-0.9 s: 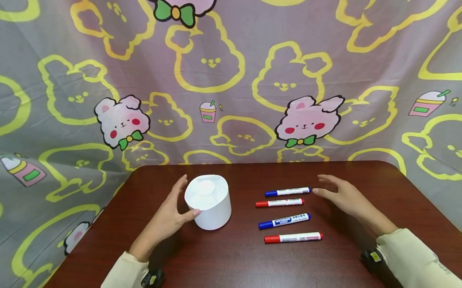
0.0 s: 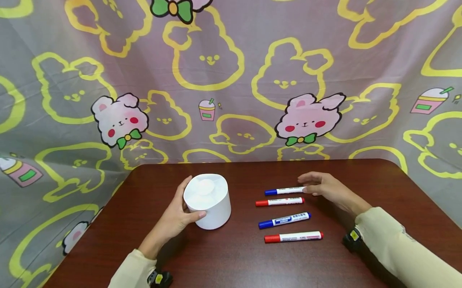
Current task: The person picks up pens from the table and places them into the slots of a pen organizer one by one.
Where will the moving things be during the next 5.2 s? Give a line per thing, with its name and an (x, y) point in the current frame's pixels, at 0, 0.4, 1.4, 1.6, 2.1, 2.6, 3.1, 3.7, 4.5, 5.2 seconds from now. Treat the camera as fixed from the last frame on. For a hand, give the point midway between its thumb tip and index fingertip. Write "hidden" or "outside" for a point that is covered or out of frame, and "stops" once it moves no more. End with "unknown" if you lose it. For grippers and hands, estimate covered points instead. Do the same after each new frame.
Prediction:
blue-capped white marker: (287, 191) (287, 190) (287, 191) (287, 190) (288, 188) (288, 185) (285, 178) (273, 173) (241, 167) (228, 175)
right hand: (300, 185) (298, 188) (298, 191) (298, 190) (299, 186) (298, 181) (294, 170) (283, 163) (249, 154) (231, 158)

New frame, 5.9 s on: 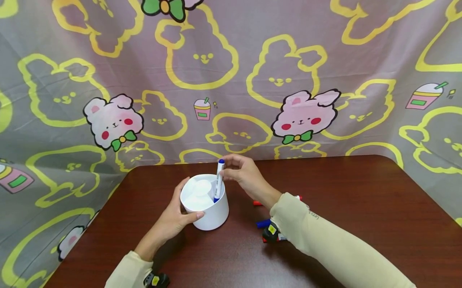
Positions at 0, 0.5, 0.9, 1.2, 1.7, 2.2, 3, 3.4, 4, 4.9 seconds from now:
red-capped white marker: (258, 203) (258, 203) (258, 203) (258, 203) (258, 203) (258, 203) (258, 203) (258, 203) (258, 203) (277, 202)
right hand: (218, 167) (218, 172) (218, 177) (218, 177) (224, 174) (248, 169) (284, 177) (291, 184) (289, 192) (288, 200)

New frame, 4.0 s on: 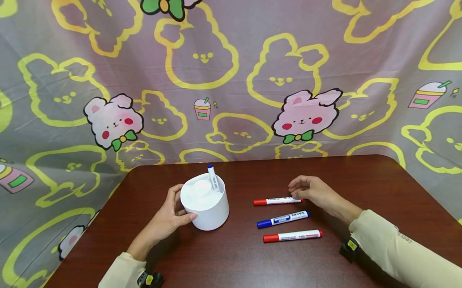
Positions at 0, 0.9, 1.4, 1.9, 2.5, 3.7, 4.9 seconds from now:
red-capped white marker: (278, 201) (278, 202) (278, 199) (277, 195) (278, 190) (266, 180) (236, 170)
right hand: (289, 192) (288, 201) (288, 199) (287, 193) (287, 183) (273, 167) (246, 154)

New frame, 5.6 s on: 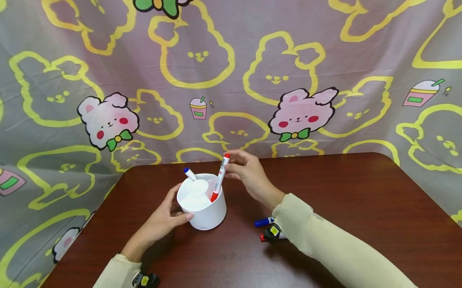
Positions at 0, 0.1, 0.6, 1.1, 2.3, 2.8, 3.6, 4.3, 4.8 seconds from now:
red-capped white marker: (220, 178) (219, 181) (217, 183) (214, 184) (209, 182) stops
blue-capped marker with blue label: (263, 222) (263, 222) (263, 222) (263, 222) (263, 222) (263, 222) (263, 222) (263, 222) (277, 221)
right hand: (224, 160) (222, 162) (217, 171) (214, 175) (245, 174) (272, 181) (291, 197) (294, 208) (291, 215)

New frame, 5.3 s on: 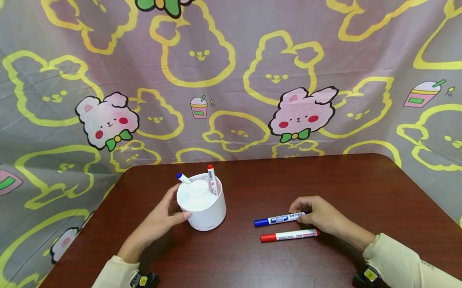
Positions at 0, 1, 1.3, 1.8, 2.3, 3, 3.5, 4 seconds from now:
blue-capped marker with blue label: (280, 219) (279, 211) (280, 209) (278, 200) (268, 195) (263, 183) (249, 174) (234, 171)
right hand: (293, 219) (290, 209) (291, 204) (287, 192) (279, 182) (272, 167) (260, 156) (244, 153)

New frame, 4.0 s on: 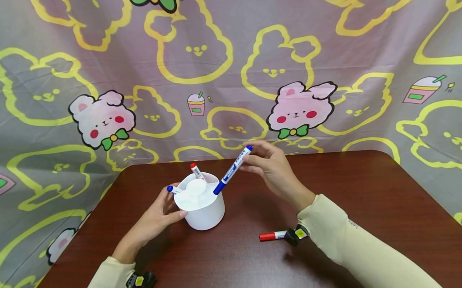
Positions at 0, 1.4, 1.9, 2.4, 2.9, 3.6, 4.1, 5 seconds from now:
blue-capped marker with blue label: (232, 170) (216, 183) stops
right hand: (242, 152) (216, 170) (214, 175) (217, 175) (227, 178) (257, 185) (282, 195) (299, 217)

